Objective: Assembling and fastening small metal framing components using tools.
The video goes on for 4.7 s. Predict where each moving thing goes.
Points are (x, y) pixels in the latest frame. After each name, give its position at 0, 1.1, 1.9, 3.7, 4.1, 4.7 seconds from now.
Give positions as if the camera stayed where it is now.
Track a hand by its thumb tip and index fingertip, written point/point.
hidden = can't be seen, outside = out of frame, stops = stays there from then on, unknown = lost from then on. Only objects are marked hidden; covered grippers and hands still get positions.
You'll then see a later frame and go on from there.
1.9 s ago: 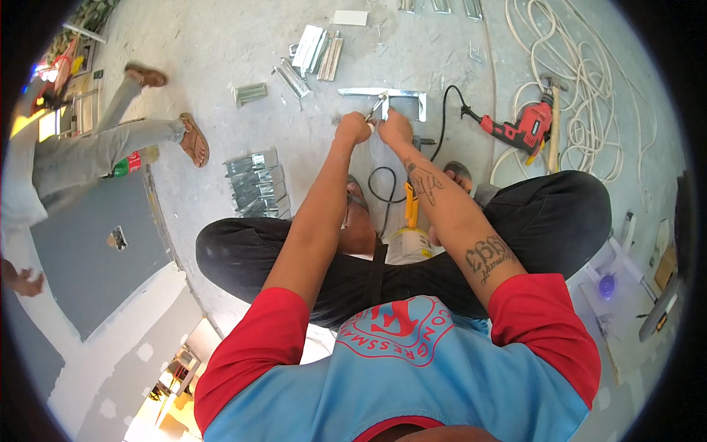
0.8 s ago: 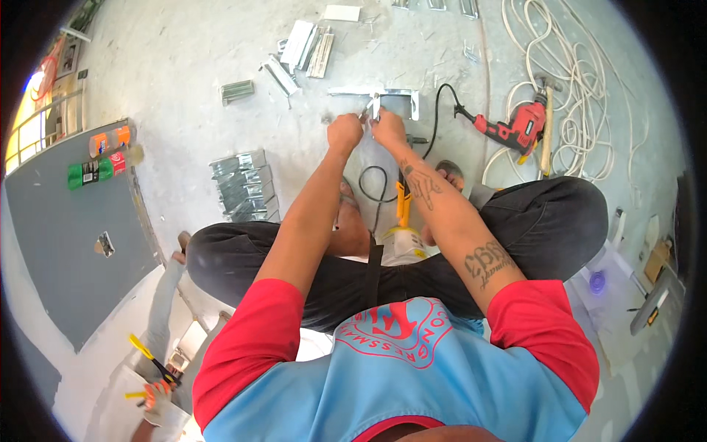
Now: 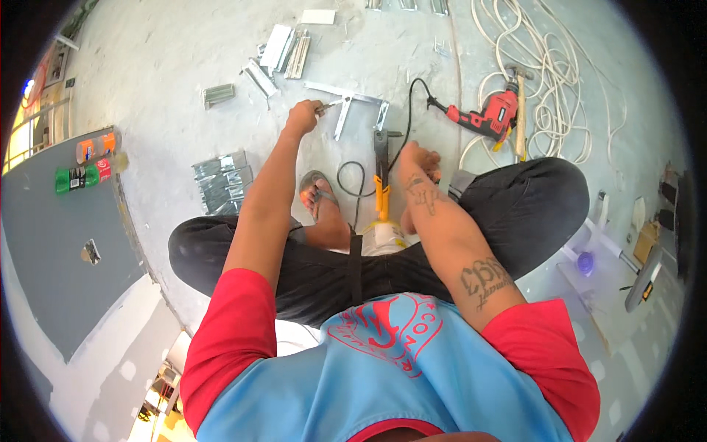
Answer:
red corded electric drill: (497, 115) (513, 106) (390, 70) (367, 80) (369, 81) (359, 79)
F-shaped metal frame assembly: (349, 99) (360, 100) stops
metal locking pliers: (329, 104) (344, 105) (350, 104) stops
left hand: (319, 108)/(326, 108) (334, 109)/(332, 110) (336, 109)/(337, 110) stops
right hand: (419, 143)/(434, 157) (506, 108)/(506, 106) (418, 88)/(427, 55) (392, 94)/(402, 72) (395, 92)/(406, 75) (384, 88)/(397, 69)

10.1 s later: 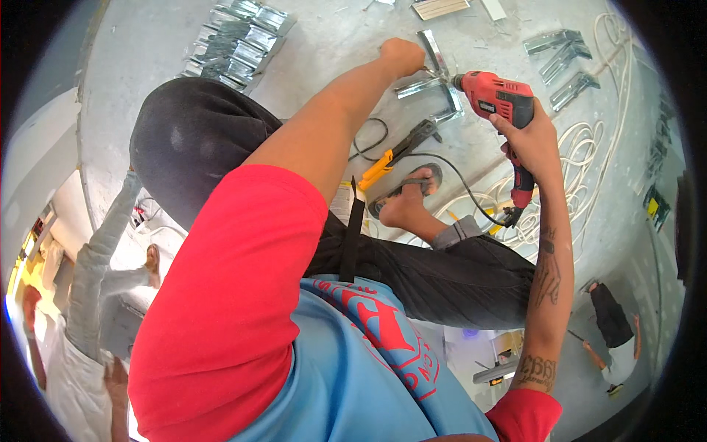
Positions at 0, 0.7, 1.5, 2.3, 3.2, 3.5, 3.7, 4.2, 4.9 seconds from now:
red corded electric drill: (502, 99) (499, 103) (492, 98) (523, 169) (493, 196) (500, 199) stops
yellow-handled rivet gun: (395, 154) (395, 154) (395, 154) (395, 154) (396, 147) (409, 161) (418, 185) (432, 154) (484, 191)
metal locking pliers: (429, 71) (431, 73) (429, 73) (423, 63) (418, 58) stops
left hand: (411, 59)/(409, 60) (414, 61)/(410, 61) (414, 63)/(410, 61) (408, 50)/(412, 47) (390, 153)/(385, 134) (410, 163)/(397, 148) (421, 178)/(404, 170) (419, 160)/(401, 143) (480, 182)/(451, 154)
right hand: (497, 116)/(513, 105) (495, 116)/(516, 104) (486, 112)/(504, 97) (530, 191)/(523, 176) (489, 193)/(485, 195) (519, 135)/(520, 135) (507, 120)/(508, 120) (508, 119)/(511, 118) (559, 203)/(558, 198)

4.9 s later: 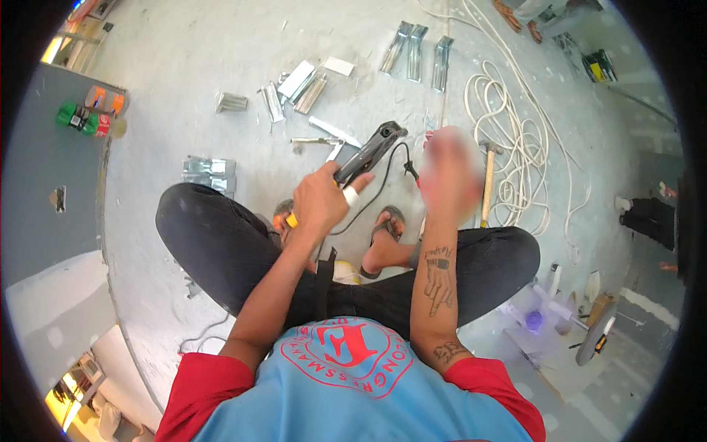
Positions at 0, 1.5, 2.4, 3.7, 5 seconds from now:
yellow-handled rivet gun: (351, 171) (358, 185) (377, 155) (360, 170) (354, 175)
small silver blind rivet: hidden (409, 133) (418, 70) hidden hidden
left hand: (365, 174)/(339, 175) (356, 167)/(355, 195) (354, 155)/(362, 156) (355, 181)/(356, 192) (352, 182)/(364, 187)
right hand: (447, 132)/(448, 132) (419, 137)/(427, 138) (386, 192)/(386, 196) (351, 156)/(354, 159) (347, 165)/(364, 174)

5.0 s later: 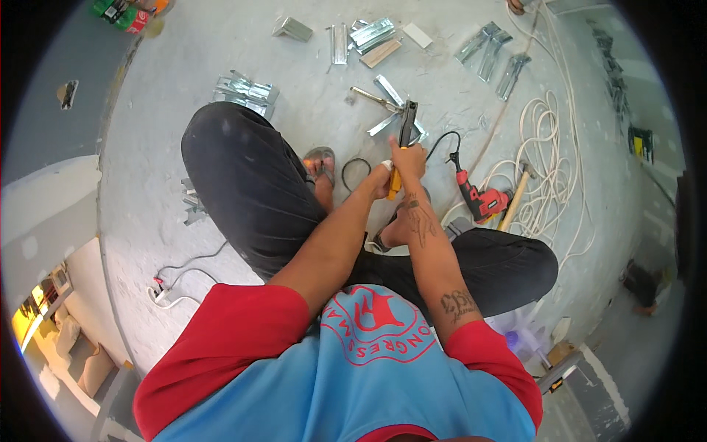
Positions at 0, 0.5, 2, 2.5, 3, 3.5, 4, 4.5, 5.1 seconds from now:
left hand: (395, 152)/(405, 161) (396, 151)/(403, 164) (387, 149)/(397, 157) (381, 147)/(390, 161) (391, 150)/(398, 163) (390, 148)/(397, 162) (381, 143)/(396, 158) (387, 143)/(402, 155) (393, 146)/(401, 157)
right hand: (397, 134)/(408, 148) (391, 135)/(396, 151) (394, 125)/(387, 151) (424, 108)/(400, 133) (397, 127)/(392, 146) (395, 130)/(405, 147) (385, 125)/(385, 147) (391, 133)/(395, 150) (396, 125)/(392, 144)

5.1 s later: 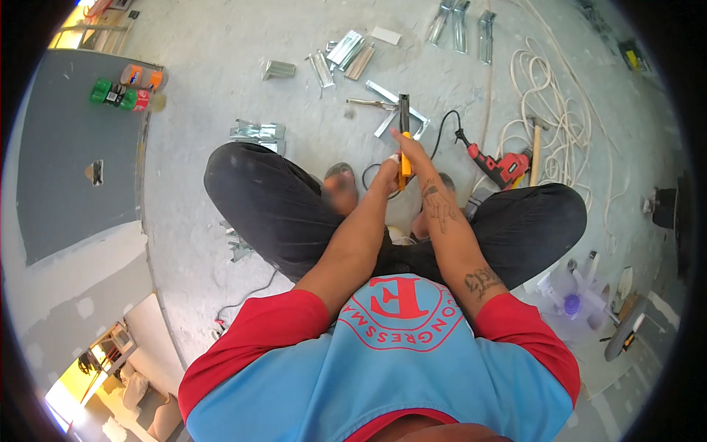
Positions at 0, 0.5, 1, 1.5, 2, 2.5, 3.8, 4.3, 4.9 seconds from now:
yellow-handled rivet gun: (404, 138) (400, 143) (432, 121) (443, 111) (434, 119) (411, 161) (400, 196) stops
left hand: (397, 146)/(408, 154) (387, 146)/(406, 153) (410, 134)/(414, 152) (437, 152)/(435, 145) (415, 118)/(417, 129) (392, 159)/(383, 156) unknown
right hand: (391, 126)/(396, 145) (387, 131)/(394, 145) (429, 113)/(436, 131) (443, 117)/(449, 127) (428, 113)/(433, 118) (395, 158)/(399, 155) unknown

